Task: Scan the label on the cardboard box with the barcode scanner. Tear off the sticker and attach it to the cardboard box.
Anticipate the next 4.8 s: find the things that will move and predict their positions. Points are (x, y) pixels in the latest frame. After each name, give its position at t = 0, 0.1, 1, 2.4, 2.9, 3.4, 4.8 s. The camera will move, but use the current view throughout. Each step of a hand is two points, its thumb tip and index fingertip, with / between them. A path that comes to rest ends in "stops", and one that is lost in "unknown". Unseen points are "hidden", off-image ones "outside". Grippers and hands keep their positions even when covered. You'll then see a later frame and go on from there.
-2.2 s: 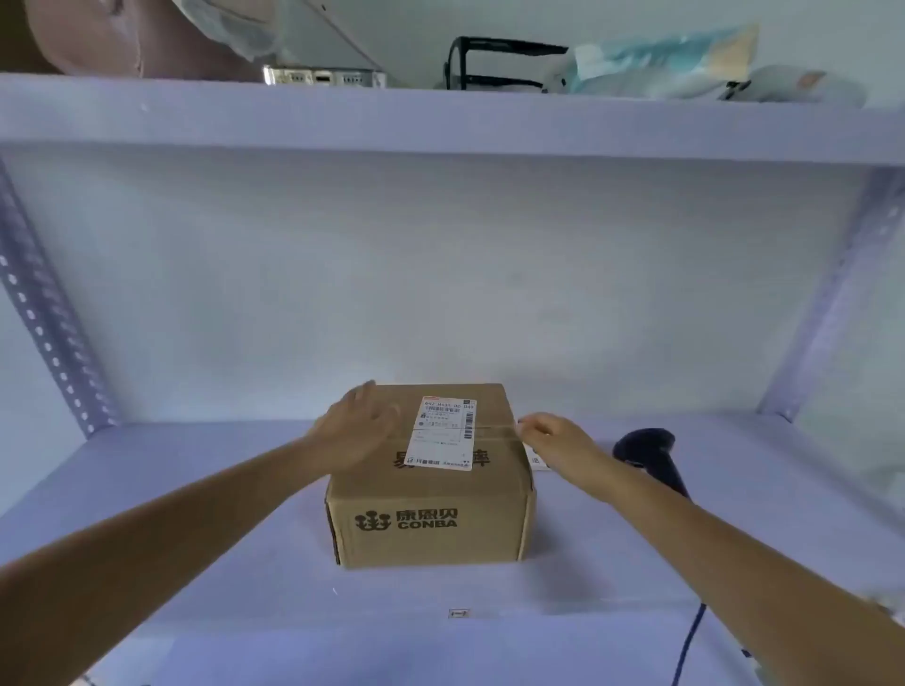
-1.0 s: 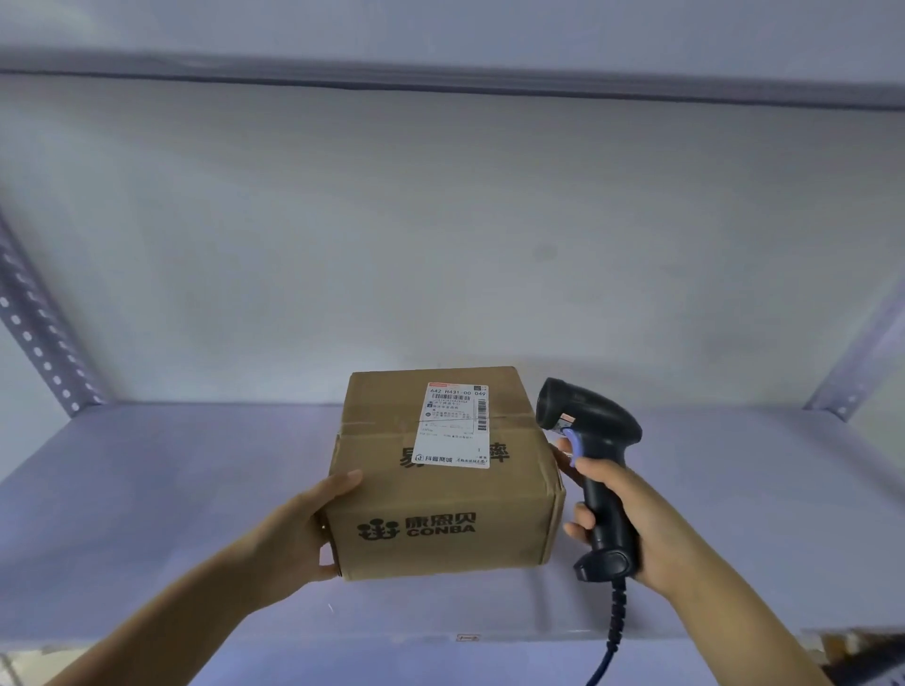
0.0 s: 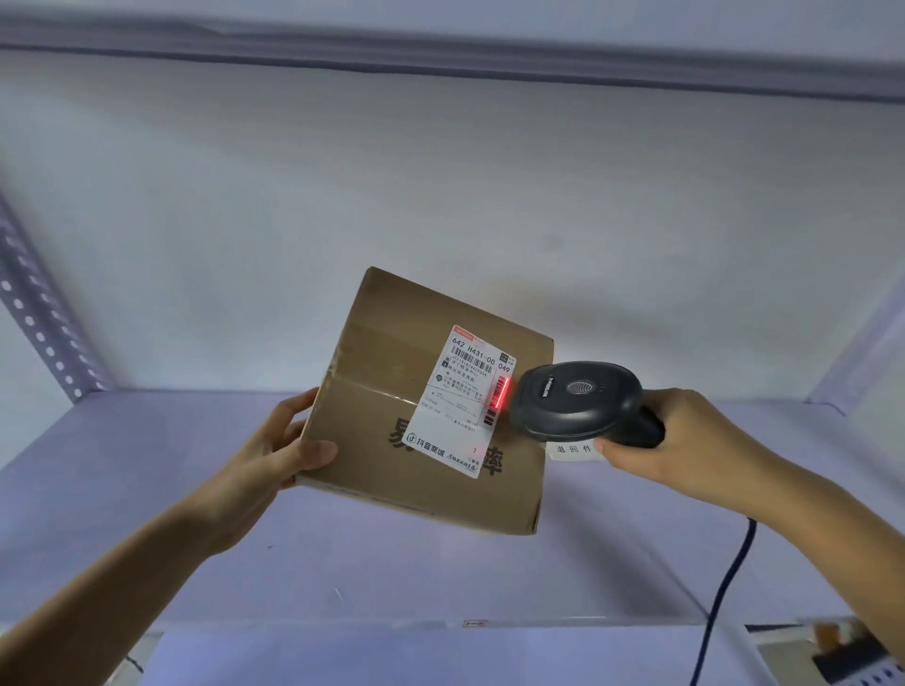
brown cardboard box: (427, 402) (427, 403) (422, 405) (452, 469) (454, 470) (458, 470) (462, 473)
black barcode scanner: (601, 407) (602, 409) (660, 405) (677, 463) (666, 462) stops
left hand: (329, 455)/(338, 395) (328, 455)/(337, 395) (324, 462)/(333, 404) (363, 484)/(382, 476) (364, 486)/(383, 477) (364, 488)/(385, 482) (371, 490)/(399, 487)
right hand: (600, 443)/(620, 449) (599, 445)/(619, 450) (630, 427)/(637, 414) (652, 456)/(675, 472) (583, 431)/(579, 416) (596, 453)/(568, 453) (577, 445)/(585, 462)

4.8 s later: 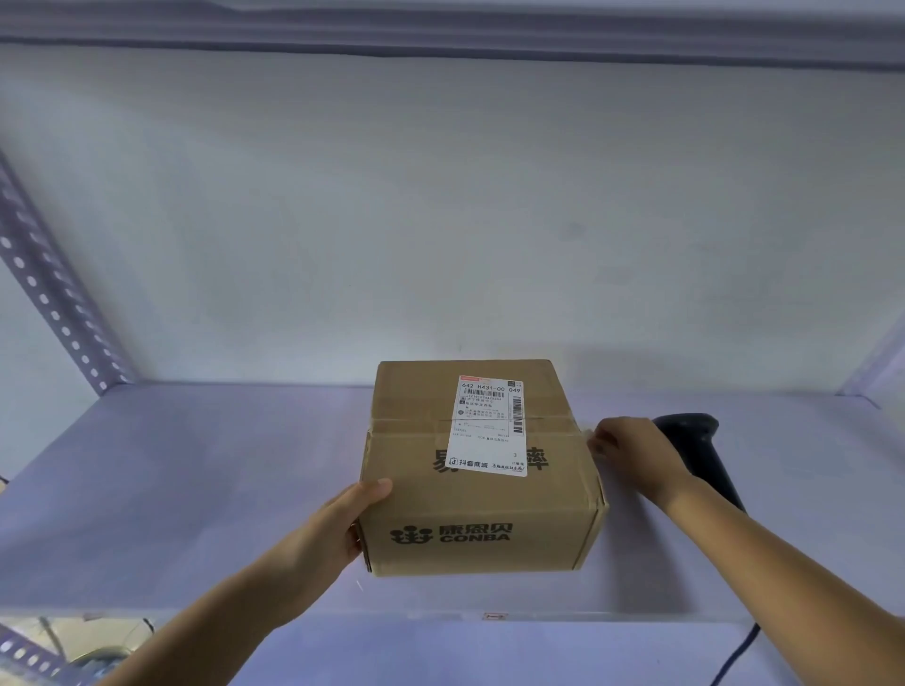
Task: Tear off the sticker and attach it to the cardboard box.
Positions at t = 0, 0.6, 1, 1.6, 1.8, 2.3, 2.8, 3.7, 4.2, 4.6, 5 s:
white sticker with Chinese characters: hidden (476, 439) (461, 439) (459, 438) (454, 438) (460, 458) (461, 453) (458, 440) (457, 444) (446, 454) (427, 409)
translucent sticker backing paper: hidden hidden hidden hidden hidden hidden hidden hidden hidden (431, 487) (337, 438)
left hand: (390, 483)/(418, 481) (468, 471)/(483, 479) (461, 460)/(468, 478) (447, 454)/(457, 474) (445, 447)/(457, 465) (468, 451)/(470, 471) (454, 448)/(469, 463) (467, 461)/(461, 473) (471, 457)/(470, 467) (429, 468)/(433, 481) (290, 459)/(302, 467)
right hand: (597, 438)/(606, 456) (510, 423)/(488, 411) (496, 428)/(468, 411) (491, 431)/(469, 409) (484, 443)/(462, 412) (469, 459)/(463, 446) (472, 454)/(461, 435) (477, 460)/(467, 435) (472, 458)/(460, 439) (461, 443)/(456, 459) (479, 395)/(462, 404)

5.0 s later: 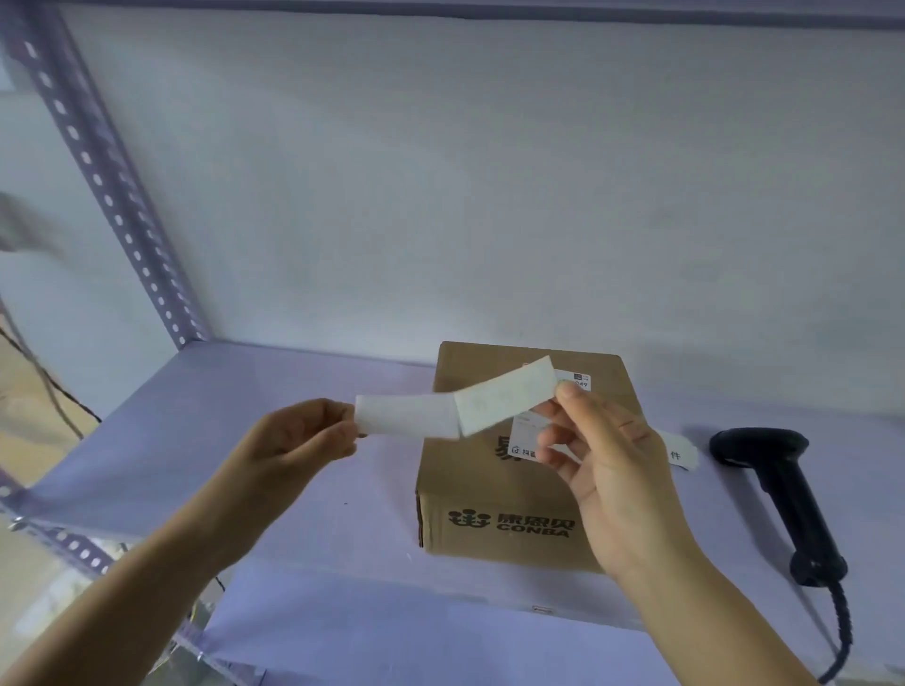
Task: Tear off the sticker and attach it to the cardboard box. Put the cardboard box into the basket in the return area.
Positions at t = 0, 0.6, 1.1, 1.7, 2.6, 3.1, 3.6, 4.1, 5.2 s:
white sticker with Chinese characters: (505, 396) (521, 401) (543, 386) (564, 375) (535, 336) (527, 349) (526, 351) (521, 351) (530, 347)
translucent sticker backing paper: (406, 414) (301, 476) stops
left hand: (361, 430)/(371, 439) (259, 477)/(264, 486) (512, 403)/(545, 404) (527, 381)/(539, 407) (508, 331)/(509, 343) (507, 342)/(481, 326) (507, 344)/(484, 327) (516, 368)/(522, 342) (458, 453)/(460, 406)
right hand: (562, 387)/(542, 395) (577, 394)/(554, 399) (589, 388)/(570, 390) (577, 399)/(562, 377) (562, 326)/(570, 346) (548, 338)/(563, 358) (548, 339)/(562, 353) (529, 364)/(523, 346) (603, 443)/(604, 414)

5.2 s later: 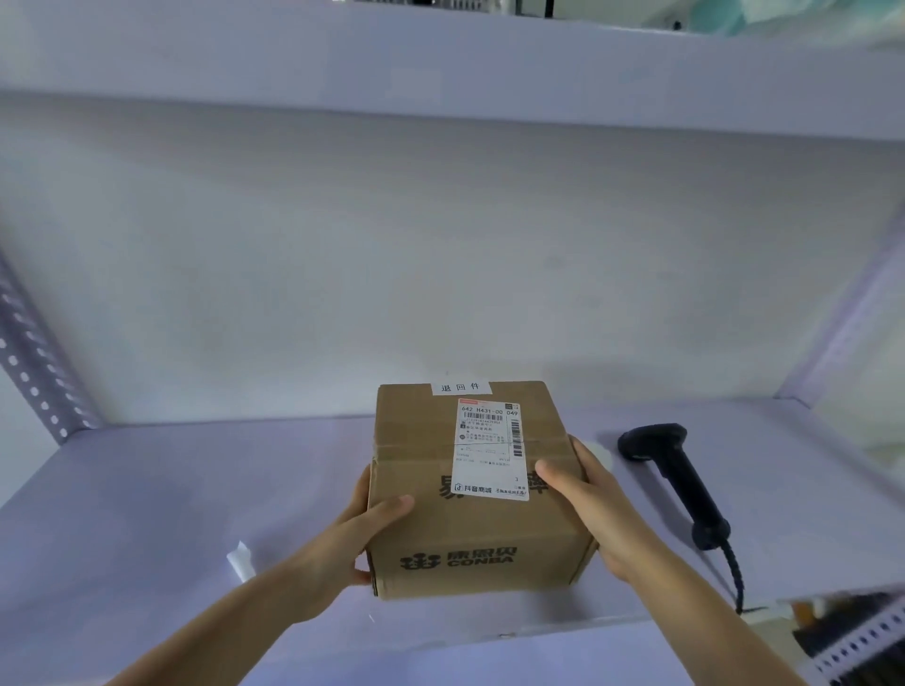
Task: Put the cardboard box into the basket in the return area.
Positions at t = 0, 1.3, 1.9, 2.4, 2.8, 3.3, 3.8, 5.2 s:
brown cardboard box: (478, 488) outside hidden outside outside outside outside outside
white sticker with Chinese characters: (461, 388) outside hidden hidden outside outside outside outside
left hand: (410, 500)/(404, 453) outside outside outside outside outside outside outside
right hand: (535, 464)/(532, 437) outside unknown

